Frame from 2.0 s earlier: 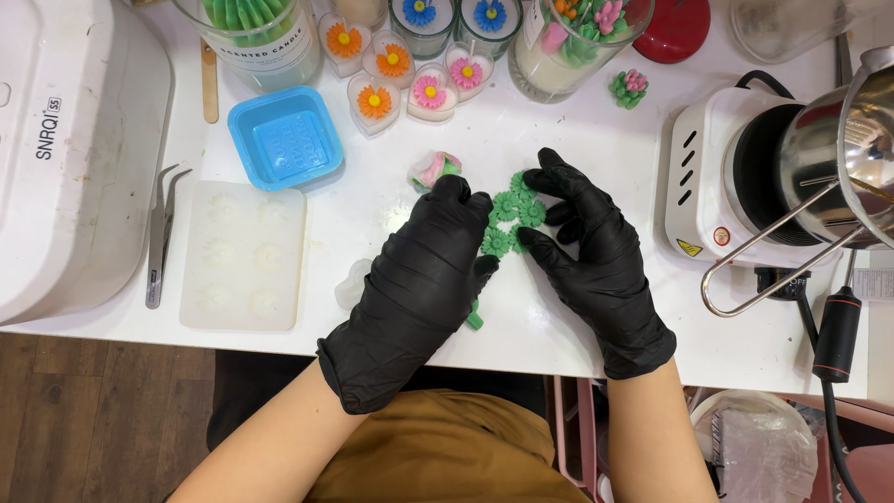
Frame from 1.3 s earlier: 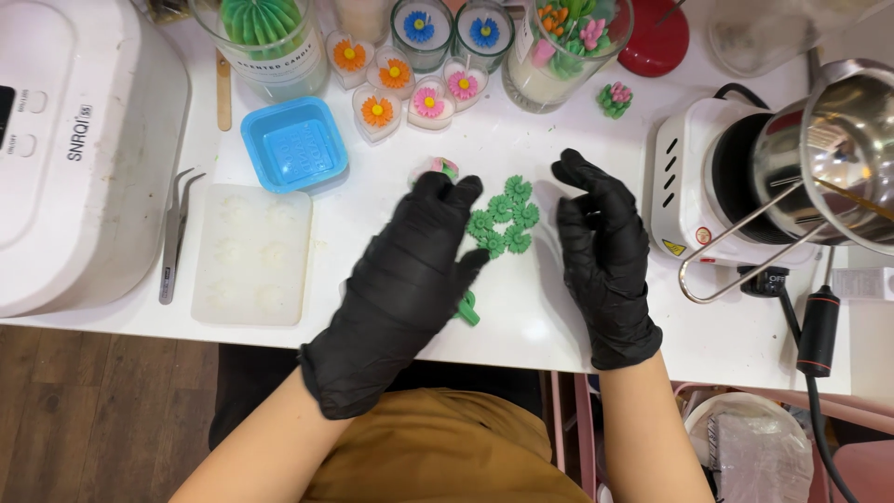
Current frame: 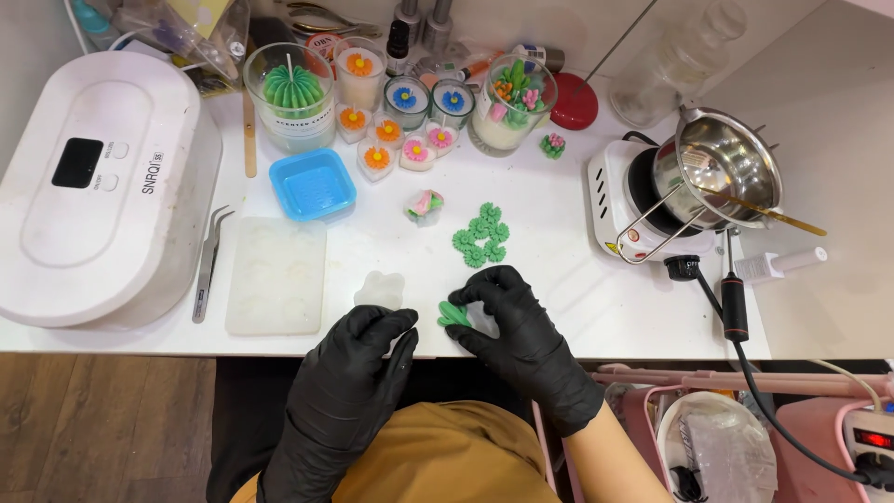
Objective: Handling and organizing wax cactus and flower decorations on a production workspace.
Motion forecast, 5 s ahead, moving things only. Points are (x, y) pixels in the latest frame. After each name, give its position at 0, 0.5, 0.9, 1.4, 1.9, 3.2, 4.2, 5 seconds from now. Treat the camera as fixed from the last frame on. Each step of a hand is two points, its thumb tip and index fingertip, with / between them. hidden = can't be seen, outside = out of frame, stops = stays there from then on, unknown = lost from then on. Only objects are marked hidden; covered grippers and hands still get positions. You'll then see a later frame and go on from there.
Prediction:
green wax cactus: (454, 316) (455, 316) (455, 316) (457, 321) (453, 296) (451, 196) (460, 202) (464, 207)
left hand: (410, 345)/(412, 315) (408, 344)/(411, 317) (407, 343)/(412, 318) (407, 343)/(408, 317) (453, 321)/(454, 263) (439, 188)/(448, 185) (453, 216)/(451, 191) (424, 231)/(437, 190)
right hand: (452, 335)/(458, 293) (465, 336)/(462, 287) (457, 343)/(458, 306) (451, 338)/(459, 311) (468, 316)/(466, 264) (530, 261)/(539, 222) stops

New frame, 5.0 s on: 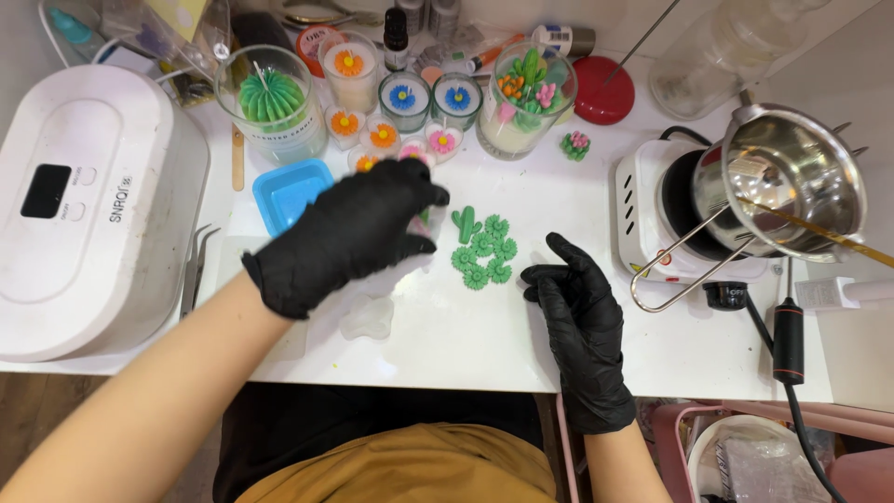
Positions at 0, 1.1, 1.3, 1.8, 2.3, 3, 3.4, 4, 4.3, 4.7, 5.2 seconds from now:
green wax succulent with pink flower: (576, 145) (539, 219) (526, 258) (526, 269) (537, 276) stops
small translucent silicone mold: (367, 317) (367, 317) (367, 317) (367, 317) (367, 317) (391, 323) (397, 344) hidden hidden hidden hidden
blue square silicone mold: (291, 194) (291, 194) (291, 194) (291, 194) (291, 194) (291, 194) (291, 194) (291, 194) (308, 204) (286, 225) (254, 290)
left hand: (424, 248)/(439, 202) (385, 336)/(382, 316) (397, 367)/(395, 350) (385, 345)/(385, 325) (356, 339)/(349, 321) (274, 346)/(264, 330) (388, 369)/(373, 313) (273, 320)/(248, 280) (293, 333)/(228, 291) (264, 342)/(232, 307) (324, 384)/(274, 337)
right hand: (541, 284)/(552, 240) (524, 232)/(542, 195) (515, 273)/(539, 230) (518, 289)/(531, 250) (519, 284)/(554, 241) (397, 358)/(389, 298) (405, 379)/(398, 310) (365, 259)/(343, 219) (360, 235)/(349, 219) (351, 241)/(346, 223) (328, 300)/(318, 282)

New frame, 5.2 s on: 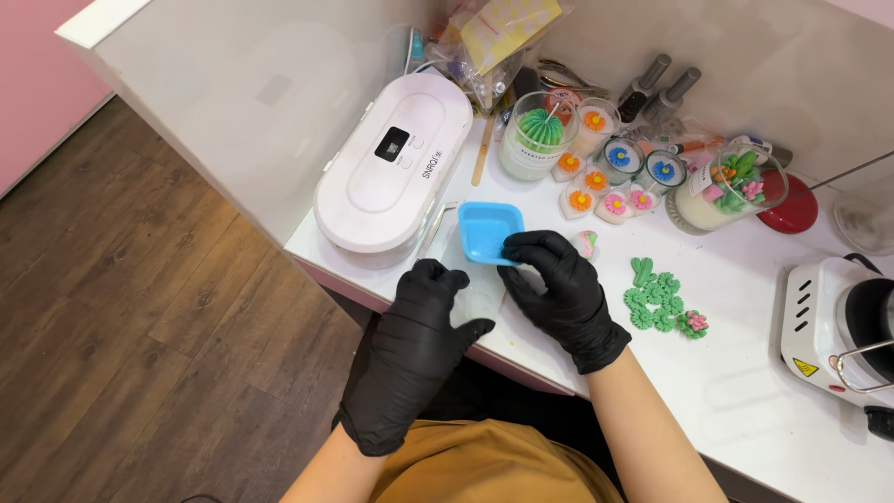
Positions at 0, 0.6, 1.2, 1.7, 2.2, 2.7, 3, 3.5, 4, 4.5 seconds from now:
small translucent silicone mold: hidden hidden (524, 243) (524, 229) (528, 231) (529, 207) (532, 211) (532, 209) (520, 249) (545, 221)
blue square silicone mold: (490, 233) (493, 268) stops
left hand: (486, 327)/(464, 278) (460, 300)/(443, 266) (535, 227)/(529, 191) (520, 190)/(528, 184) (524, 194)/(530, 178) (514, 229)/(509, 174) (505, 241)/(509, 194) (507, 240)/(509, 194) (522, 267)/(512, 220) (532, 215)/(538, 187)
right hand: (504, 269)/(512, 251) (520, 276)/(510, 274) (549, 255)/(542, 232) (550, 250)/(545, 229) (553, 249)/(548, 229) (541, 237)/(548, 205) (533, 244)/(562, 200) (536, 242)/(557, 197) (528, 271)/(527, 258) (628, 335)/(620, 322)

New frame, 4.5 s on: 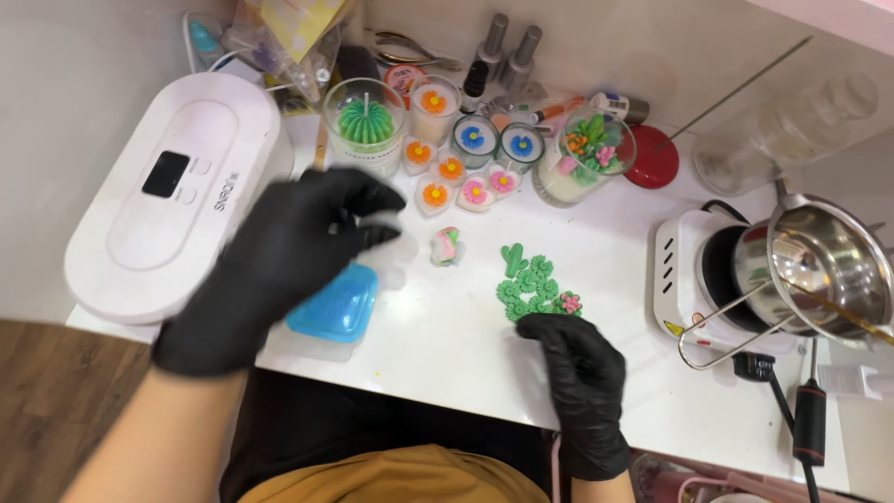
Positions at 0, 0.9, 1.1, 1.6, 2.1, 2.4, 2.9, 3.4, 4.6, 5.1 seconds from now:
small translucent silicone mold: (390, 257) (367, 298) (367, 298) (367, 298) hidden hidden hidden hidden hidden hidden
blue square silicone mold: (334, 302) (340, 325) (340, 290) (357, 231) (363, 225) stops
long gold stirring spoon: (847, 312) (847, 312) (847, 312) (847, 312) (847, 312) (847, 312) (847, 312) (847, 312) (849, 288) (845, 287)
left hand: (391, 239)/(393, 203) (330, 291)/(336, 283) (320, 260)/(324, 240) (326, 205)/(341, 193) (403, 310)/(402, 256) (406, 314)/(419, 256) (462, 304)/(464, 245) (496, 320)/(515, 265) unknown
right hand: (536, 341)/(525, 327) (581, 335)/(576, 323) (579, 340)/(575, 327) (588, 339)/(581, 326) (594, 337)/(585, 326) (601, 340)/(589, 330) (597, 341)/(586, 328) (586, 340)/(582, 325) outside (884, 356)/outside

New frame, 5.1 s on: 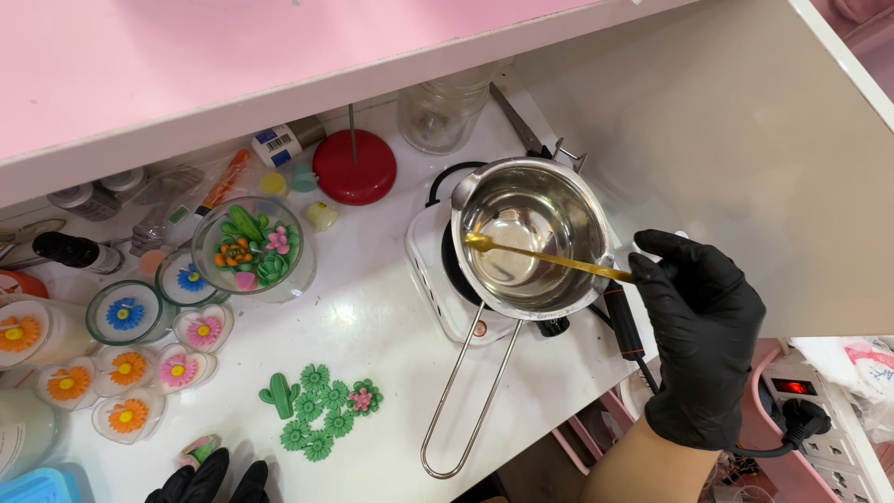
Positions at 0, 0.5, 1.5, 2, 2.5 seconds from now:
green wax succulent with pink flower: (363, 398) (363, 398) (363, 398) (381, 376) (157, 483)
long gold stirring spoon: (553, 258) (556, 272) (473, 392) stops
right hand: (637, 267)/(654, 241) (647, 268)/(662, 247) (347, 410)/(339, 346) (367, 403)/(377, 355) outside/(126, 451)

